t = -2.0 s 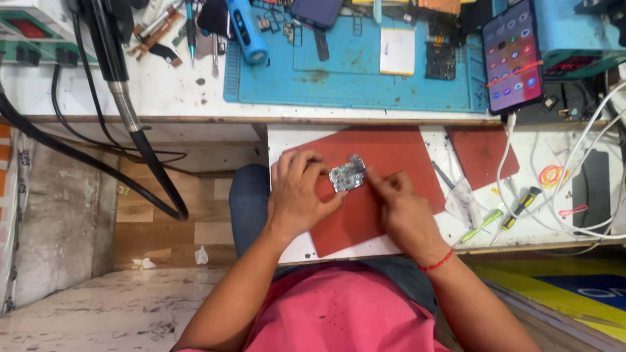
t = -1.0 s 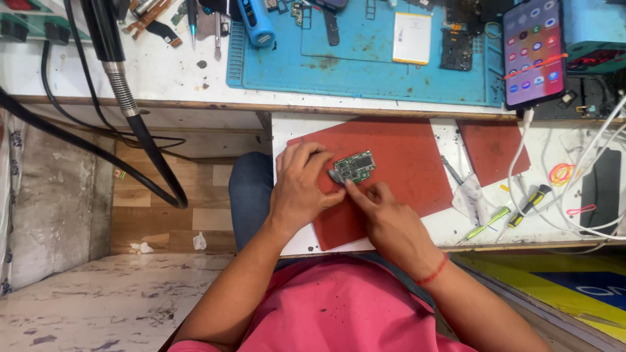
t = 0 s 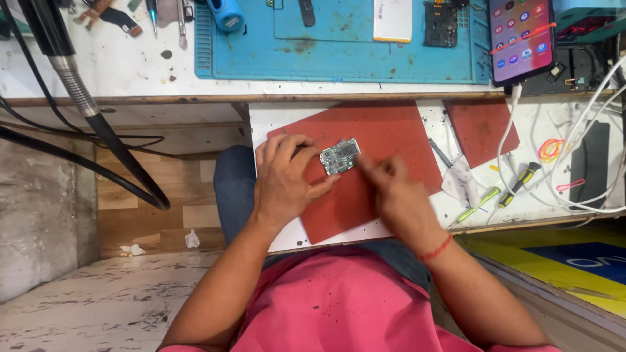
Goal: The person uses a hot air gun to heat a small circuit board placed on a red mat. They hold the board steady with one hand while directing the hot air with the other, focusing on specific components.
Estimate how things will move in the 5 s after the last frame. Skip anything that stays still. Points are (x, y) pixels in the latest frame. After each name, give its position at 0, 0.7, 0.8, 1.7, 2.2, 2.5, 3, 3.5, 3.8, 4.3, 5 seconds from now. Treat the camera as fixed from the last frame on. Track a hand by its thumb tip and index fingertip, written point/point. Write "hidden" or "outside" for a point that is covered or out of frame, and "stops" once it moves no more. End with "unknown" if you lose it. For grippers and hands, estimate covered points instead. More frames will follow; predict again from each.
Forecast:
purple and teal toothbrush: (353, 154) (359, 143) (347, 158) (351, 156) (340, 167) (351, 157) (353, 143) (355, 139) (344, 161) (336, 164) (350, 160)
right hand: (381, 187)/(360, 159) (383, 176)/(364, 148) (380, 190)/(353, 164) (382, 188)/(357, 161) (372, 196)/(346, 167) (381, 190)/(355, 160) (380, 178)/(361, 151) (381, 175)/(363, 147) (374, 191)/(349, 160) (369, 193)/(343, 165) (377, 196)/(357, 163)

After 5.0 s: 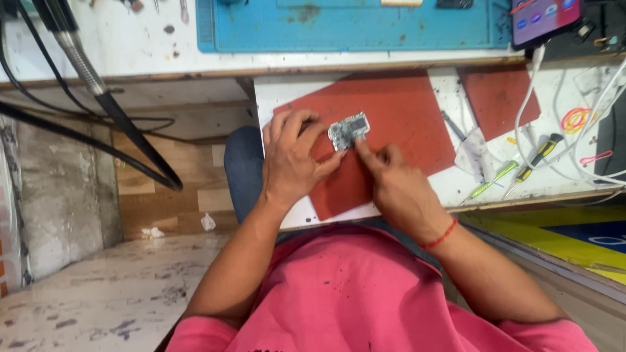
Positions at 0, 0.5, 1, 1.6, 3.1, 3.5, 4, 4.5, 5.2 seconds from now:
purple and teal toothbrush: (353, 136) (356, 133) (357, 130) (353, 132) (357, 115) (346, 136) (349, 138) (357, 114) (350, 124)
right hand: (382, 172)/(361, 138) (379, 163)/(362, 130) (378, 164)/(364, 127) (384, 164)/(361, 134) (385, 156)/(365, 122) (379, 169)/(349, 135) (377, 165)/(353, 137) (384, 156)/(367, 122) (377, 157)/(355, 129)

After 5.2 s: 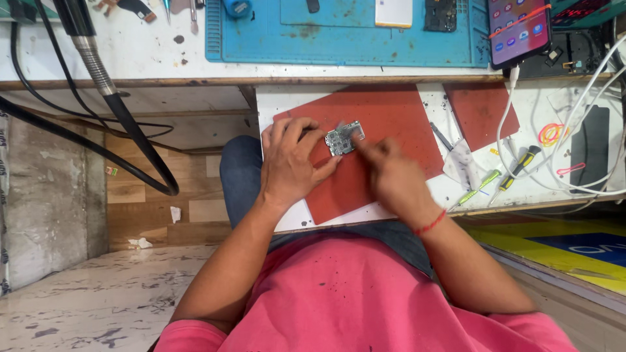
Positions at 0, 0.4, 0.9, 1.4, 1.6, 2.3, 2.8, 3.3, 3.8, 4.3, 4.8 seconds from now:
purple and teal toothbrush: (348, 133) (338, 146) (345, 142) (347, 139) (337, 147) (338, 143) (338, 145) (339, 145) (341, 147) (345, 144) (346, 144)
right hand: (373, 165)/(353, 137) (366, 172)/(344, 146) (373, 171)/(349, 141) (370, 171)/(349, 138) (368, 169)/(348, 141) (363, 171)/(342, 141) (364, 169)/(344, 144) (370, 172)/(346, 145) (370, 173)/(345, 144) (376, 170)/(349, 138) (374, 172)/(355, 142)

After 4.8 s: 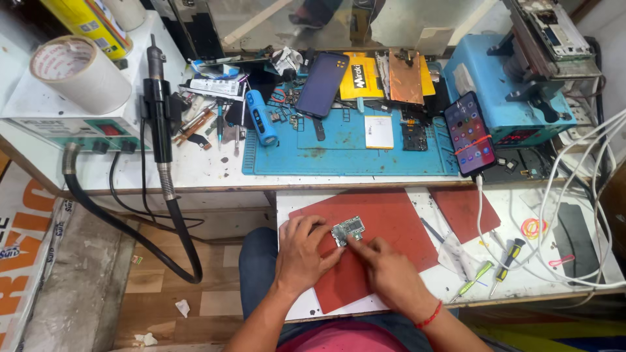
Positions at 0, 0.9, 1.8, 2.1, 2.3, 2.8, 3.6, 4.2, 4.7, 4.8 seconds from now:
purple and teal toothbrush: (344, 236) (341, 241) (353, 217) (345, 235) (349, 221) (340, 222) (361, 226) (346, 236) (353, 234) (348, 213)

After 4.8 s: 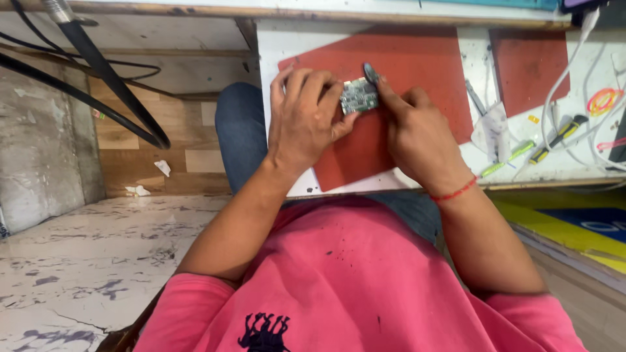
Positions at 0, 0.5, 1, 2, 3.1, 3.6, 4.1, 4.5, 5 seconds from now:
small green circuit board: (359, 96) (362, 103) (360, 105) (362, 102) (367, 111) stops
purple and teal toothbrush: (372, 75) (382, 88) (375, 82) (374, 91) (357, 123) (360, 125) (362, 117) (360, 122) (355, 124)
left hand: (353, 122)/(340, 92) (355, 127)/(340, 95) (352, 129)/(338, 101) (354, 129)/(339, 102) (355, 137)/(341, 108) (355, 139)/(341, 108) (355, 135)/(340, 108) stops
right hand: (397, 132)/(378, 96) (396, 135)/(382, 105) (398, 128)/(380, 99) (396, 135)/(379, 103) (390, 153)/(365, 121) (391, 155)/(366, 119) (392, 149)/(368, 116) (389, 149)/(366, 118) (384, 153)/(363, 122)

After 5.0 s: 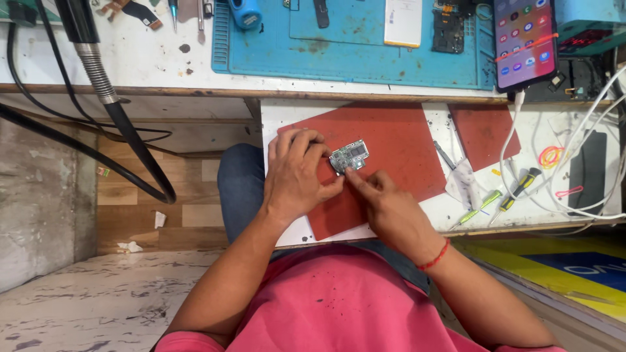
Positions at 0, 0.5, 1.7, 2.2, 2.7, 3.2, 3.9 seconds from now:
purple and teal toothbrush: (341, 167) (397, 168) (397, 168) (434, 179) (424, 142) stops
black hot air gun: (77, 20) (77, 20) (264, 201) (287, 198) (288, 199) (282, 197) (279, 196)
left hand: (338, 178)/(324, 154) (130, 62)/(64, 43) (285, 187)/(290, 169) (308, 188)/(306, 168) stops
right hand: (369, 194)/(348, 166) (423, 176)/(439, 151) (339, 193)/(359, 157) (389, 161)/(379, 133) (376, 161)/(370, 130) (368, 160)/(352, 139) (367, 158)/(355, 139)

